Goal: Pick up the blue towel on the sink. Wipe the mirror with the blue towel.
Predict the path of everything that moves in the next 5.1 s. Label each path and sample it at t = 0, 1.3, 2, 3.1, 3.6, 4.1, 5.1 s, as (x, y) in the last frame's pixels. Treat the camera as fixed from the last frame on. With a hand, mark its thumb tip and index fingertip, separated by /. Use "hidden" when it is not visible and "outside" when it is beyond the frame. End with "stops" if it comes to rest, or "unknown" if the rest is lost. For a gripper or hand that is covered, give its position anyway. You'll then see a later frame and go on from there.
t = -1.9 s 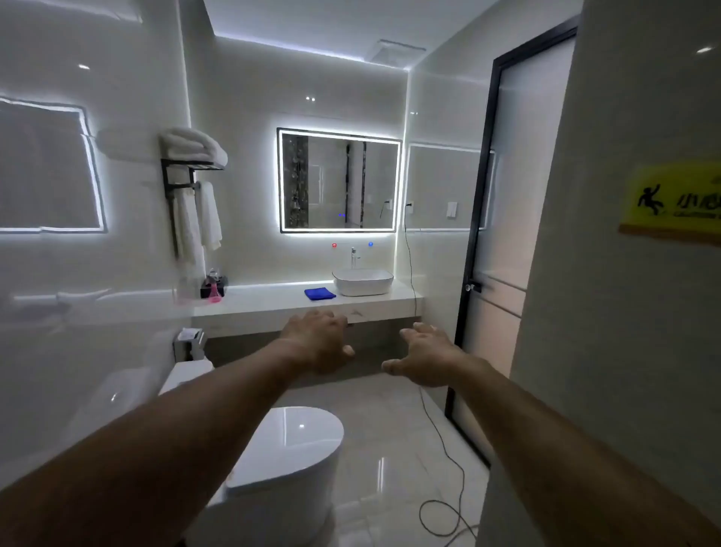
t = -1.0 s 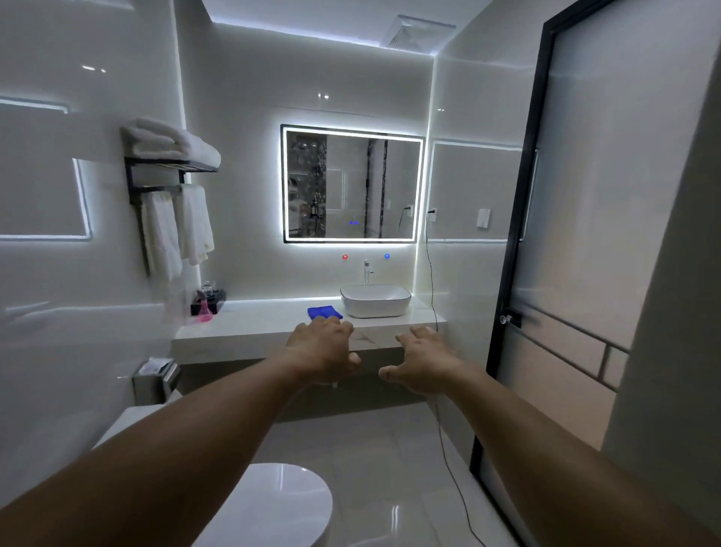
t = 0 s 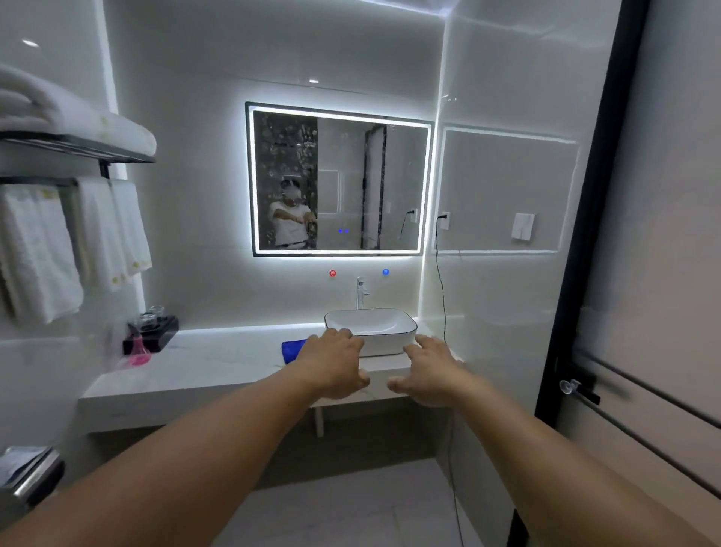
blue towel: (294, 351) (294, 351) (294, 351) (303, 351) (302, 342) (292, 290) (287, 256)
left hand: (368, 369)/(360, 340) (346, 283)/(340, 275) (304, 288)/(298, 282) (289, 336)/(286, 338) (291, 336)/(289, 335) (287, 290)/(289, 293) (292, 251)/(293, 253)
right hand: (383, 381)/(402, 341) (357, 286)/(361, 271) (310, 293)/(313, 282) (300, 344)/(299, 342) (299, 335)/(298, 335) (294, 290)/(293, 289) (289, 261)/(293, 256)

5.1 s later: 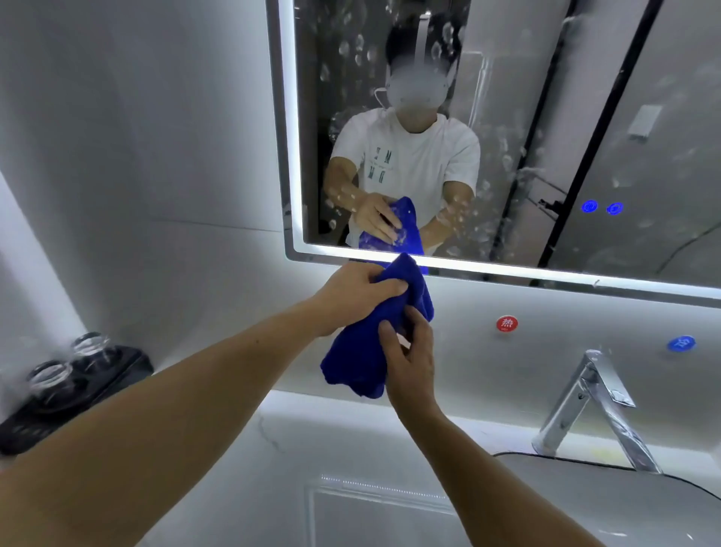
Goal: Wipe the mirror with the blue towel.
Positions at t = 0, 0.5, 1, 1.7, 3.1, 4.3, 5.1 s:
blue towel: (375, 333) (387, 322) (403, 238) (336, 245) (345, 234) (337, 233) (327, 191)
left hand: (400, 282)/(400, 290) (379, 260)/(403, 282) (304, 230)/(322, 243) (233, 189)/(240, 162) (254, 170)/(247, 130) (237, 145)/(229, 104) (257, 119)/(246, 75)
right hand: (383, 322)/(399, 304) (384, 307)/(401, 285) (369, 263)/(405, 225) (325, 279)/(318, 245) (329, 271)/(319, 246) (347, 265)/(316, 242) (311, 229)/(306, 204)

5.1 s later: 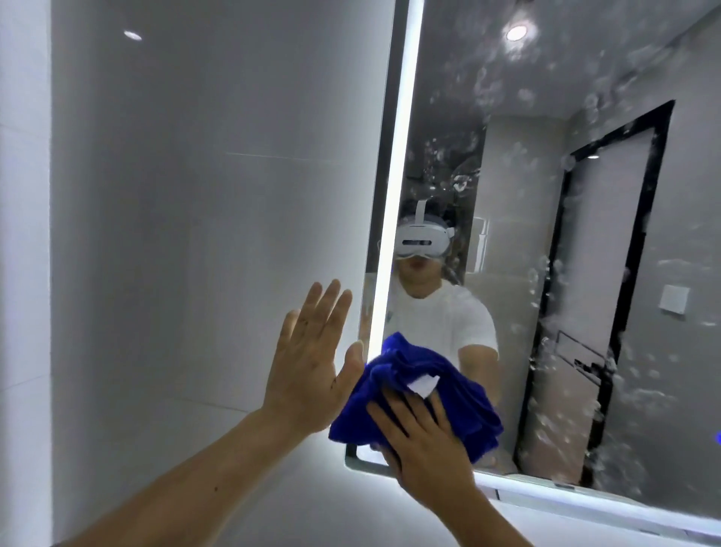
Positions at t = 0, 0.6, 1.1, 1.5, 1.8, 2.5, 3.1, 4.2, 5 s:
blue towel: (417, 403) (443, 262) (394, 376) (455, 291) (438, 215) (447, 323) (421, 225) (443, 171) (481, 116)
left hand: (361, 337)/(350, 290) (356, 285)/(345, 234) (350, 272)/(338, 224) (364, 255)/(349, 204) (343, 220)/(331, 165) (359, 223)/(347, 168) (359, 201)/(351, 149) (375, 163)/(365, 110) (383, 135)/(374, 73)
right hand: (385, 438)/(378, 403) (402, 270)/(410, 232) (364, 408)/(356, 371) (416, 297)/(422, 256) (387, 225)/(402, 179) (413, 337)/(412, 301) (372, 233)/(374, 193) (386, 175)/(394, 130) (432, 108)/(453, 63)

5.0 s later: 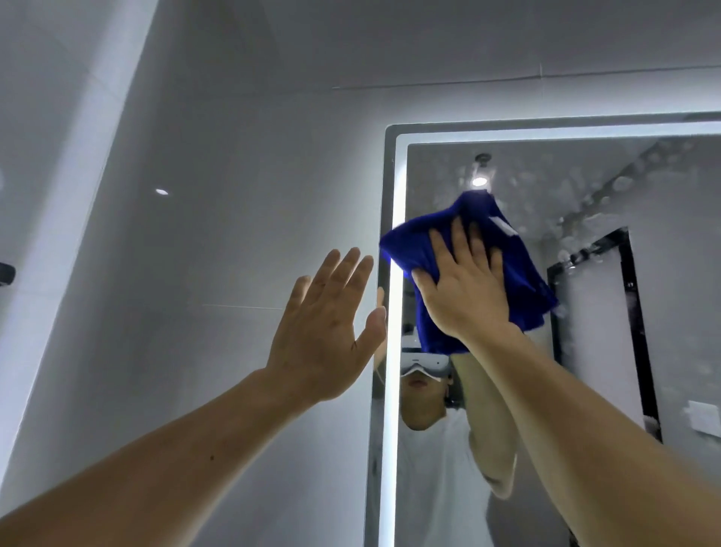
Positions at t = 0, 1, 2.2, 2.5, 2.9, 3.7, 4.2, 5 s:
blue towel: (469, 271) (490, 258) (472, 196) (450, 176) (420, 251) (421, 155) (414, 288) (424, 227)
left hand: (382, 304)/(370, 250) (381, 252)/(368, 203) (367, 201)/(357, 153) (354, 195)/(345, 146) (367, 193)/(358, 147) (337, 172)/(332, 126) (372, 194)/(363, 147) (340, 185)/(330, 142)
right hand: (423, 266)/(437, 229) (446, 253)/(455, 214) (432, 189)/(439, 153) (407, 170)/(412, 136) (383, 265)/(365, 232) (385, 154)/(383, 125) (377, 298)/(361, 256) (380, 230)/(376, 203)

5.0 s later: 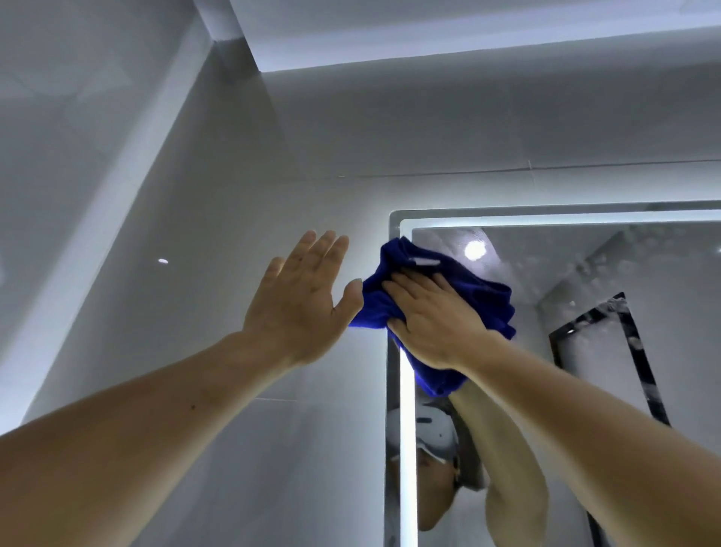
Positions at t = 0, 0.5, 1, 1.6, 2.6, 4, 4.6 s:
blue towel: (434, 310) (427, 280) (423, 279) (478, 275) (449, 304) (539, 294) outside
left hand: (351, 276)/(340, 232) (349, 271)/(338, 222) (350, 274)/(341, 226) (366, 271)/(355, 220) (415, 293)/(396, 242) (475, 322)/(452, 275) (507, 361)/(472, 303)
right hand: (388, 314)/(383, 286) (390, 272)/(391, 254) (383, 282)/(384, 254) (431, 267)/(449, 227) (400, 304)/(395, 264) (495, 308)/(485, 261) outside

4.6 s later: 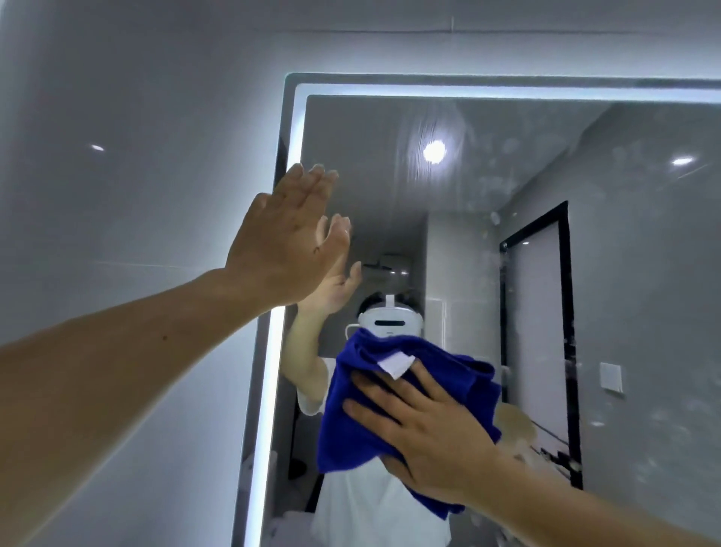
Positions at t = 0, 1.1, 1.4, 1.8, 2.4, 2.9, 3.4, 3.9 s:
blue towel: (406, 412) (403, 385) (420, 476) (410, 316) outside (388, 454) outside (488, 396)
left hand: (340, 218)/(329, 167) (341, 282)/(333, 232) (327, 331)/(319, 277) (309, 332)/(301, 277) (348, 376)/(335, 319) (317, 349)/(311, 292) (330, 357)/(322, 298) (421, 349)/(402, 294)
right hand: (381, 450)/(352, 399) (366, 409)/(352, 357) (398, 507)/(363, 460) (365, 335)/(361, 292) outside (341, 481)/(336, 419) outside (444, 419)/(428, 368)

